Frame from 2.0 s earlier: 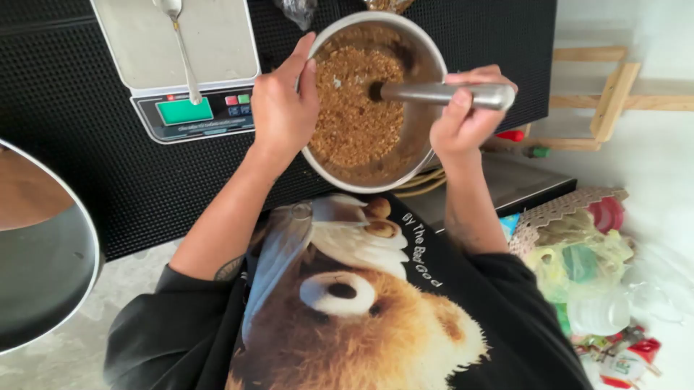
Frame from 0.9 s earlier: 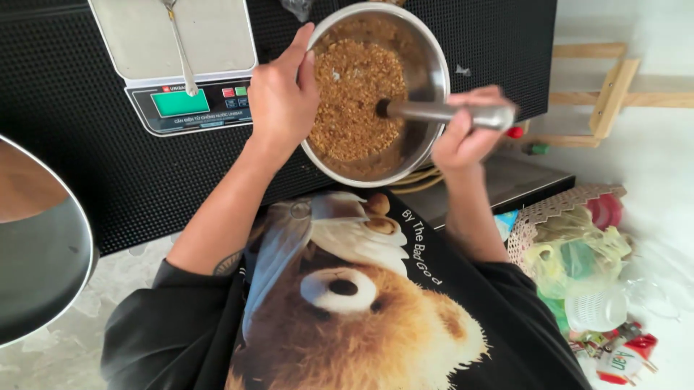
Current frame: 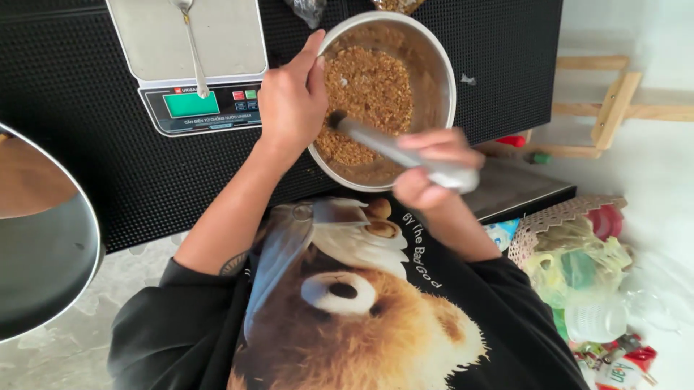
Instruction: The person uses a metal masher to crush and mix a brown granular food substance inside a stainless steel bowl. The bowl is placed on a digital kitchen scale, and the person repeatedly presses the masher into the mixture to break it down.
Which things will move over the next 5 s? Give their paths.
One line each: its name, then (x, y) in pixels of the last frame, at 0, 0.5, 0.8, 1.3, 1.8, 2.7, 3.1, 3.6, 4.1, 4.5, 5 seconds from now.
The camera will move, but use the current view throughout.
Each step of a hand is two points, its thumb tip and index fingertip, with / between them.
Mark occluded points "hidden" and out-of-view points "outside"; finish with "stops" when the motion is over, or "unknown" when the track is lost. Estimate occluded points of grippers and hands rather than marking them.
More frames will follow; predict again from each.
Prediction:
metal masher with black tip: (401, 153) (381, 144) (391, 149) (396, 155) (392, 158) (395, 151) (391, 146) (393, 148) (389, 145) (400, 150) (397, 151)
right hand: (424, 173)/(442, 161) (388, 153)/(395, 134) (406, 165)/(414, 147) (414, 176)/(434, 154) (409, 174)/(408, 152) (413, 174)/(431, 155) (398, 153)/(406, 137) (405, 164)/(426, 146) (390, 150)/(378, 130) (407, 163)/(426, 139) (411, 166)/(433, 147)

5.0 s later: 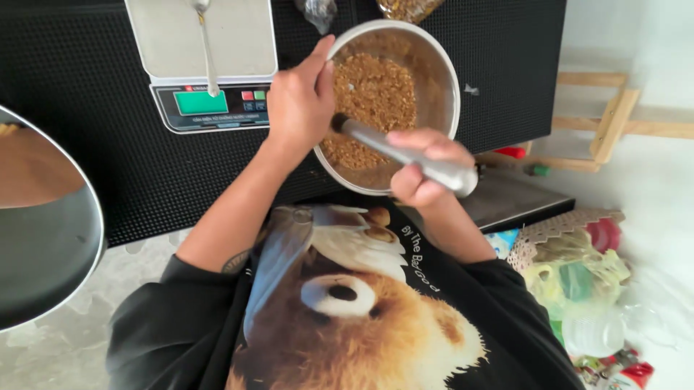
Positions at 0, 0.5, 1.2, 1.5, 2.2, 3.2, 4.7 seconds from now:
metal masher with black tip: (403, 154) (393, 142) (406, 143) (398, 140) (385, 133) (382, 137) (405, 146)
right hand: (417, 169)/(439, 151) (393, 145)/(403, 129) (408, 148)/(439, 127) (401, 148)/(423, 126) (377, 130)/(375, 114) (358, 138)/(356, 116) (399, 152)/(405, 123)

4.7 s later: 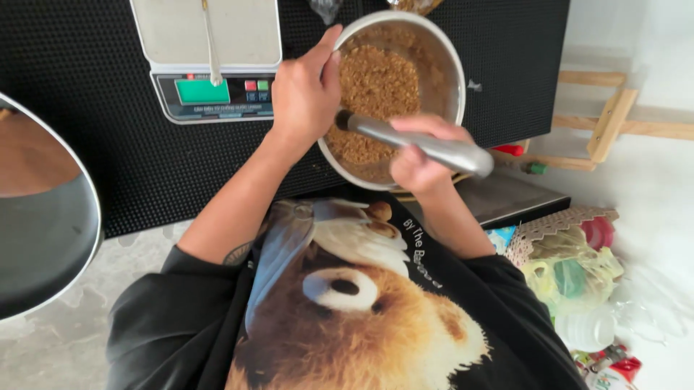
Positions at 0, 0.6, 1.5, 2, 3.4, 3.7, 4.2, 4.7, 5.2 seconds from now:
metal masher with black tip: (412, 142) (409, 146) (426, 122) (415, 130) (428, 108) (391, 101) (384, 109) (390, 105) (410, 104)
right hand: (407, 147)/(412, 118) (394, 148)/(388, 128) (417, 121)/(430, 99) (397, 133)/(408, 105) (390, 96)/(380, 81) (354, 97)/(350, 80) (349, 110)/(350, 89) (357, 108)/(361, 87) (371, 95)/(367, 74)

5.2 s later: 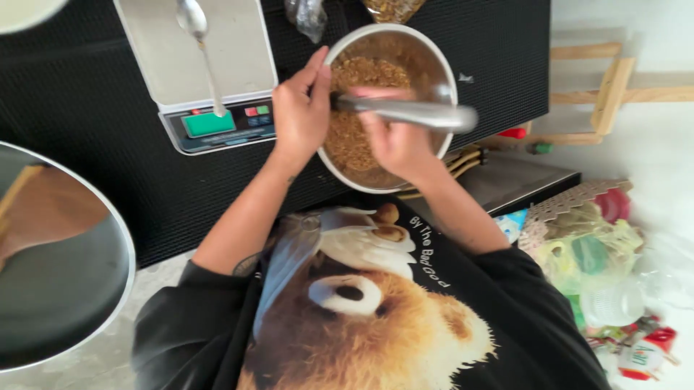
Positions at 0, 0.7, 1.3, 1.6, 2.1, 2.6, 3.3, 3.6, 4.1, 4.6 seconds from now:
metal masher with black tip: (402, 112) (391, 95) (413, 85) (385, 89) (392, 82) (407, 105) (401, 112) (368, 134) (366, 129) (390, 95)
stainless steel bowl of brown granules: (386, 108) (386, 107) (394, 100) (393, 96) (391, 96) stops
left hand: (325, 68)/(326, 51) (324, 72)/(335, 31) (324, 81)/(328, 39) (323, 94)/(322, 46) (319, 95)/(321, 43) (317, 117)/(312, 65) (325, 62)/(330, 35) stops
right hand: (364, 110)/(358, 89) (356, 94)/(354, 82) (378, 75)/(368, 67) (357, 90)/(358, 75) (356, 83)/(353, 72) (360, 99)/(367, 85) (365, 107)/(363, 91) (341, 134)/(345, 111) (339, 129)/(348, 107) (351, 94)/(355, 74)

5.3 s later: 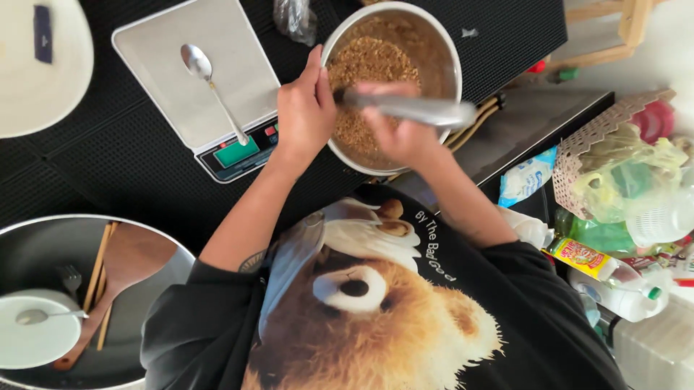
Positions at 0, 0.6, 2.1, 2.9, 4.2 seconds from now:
metal masher with black tip: (403, 107) (372, 98) (385, 77) (404, 90) (381, 88)
stainless steel bowl of brown granules: (390, 89) (389, 93) (387, 91) (384, 89) (376, 93)
left hand: (327, 77)/(325, 49) (320, 92)/(319, 61) (323, 67)/(319, 42) (318, 74)/(311, 49) (310, 97)/(295, 67)
right hand: (363, 116)/(363, 96) (344, 108)/(343, 86) (353, 89)/(350, 72) (365, 92)/(361, 76) (351, 91)/(351, 70)

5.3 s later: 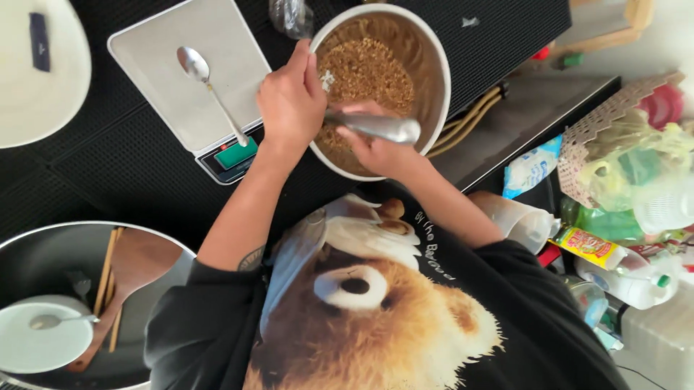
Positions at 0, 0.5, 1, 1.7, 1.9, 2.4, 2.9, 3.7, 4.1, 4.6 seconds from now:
metal masher with black tip: (371, 125) (383, 91) (392, 96) (393, 96) (392, 81) (376, 121) (376, 94) (391, 86) (375, 110) (392, 95)
left hand: (311, 60)/(310, 40) (310, 65)/(313, 56) (308, 57)/(309, 39) (302, 98)/(293, 79) (302, 78)/(286, 65) (309, 52)/(314, 44) (307, 52)/(313, 47) (303, 69)/(304, 70) (303, 80)/(292, 93) (308, 51)/(303, 64)
right hand: (338, 131)/(340, 109) (349, 93)/(349, 73) (352, 96)/(357, 77) (352, 95)/(354, 77) (351, 82)/(350, 68) (340, 126)/(343, 106) (343, 101)/(347, 83) (350, 88)/(351, 69) (341, 118)/(344, 100) (344, 97)/(348, 79)

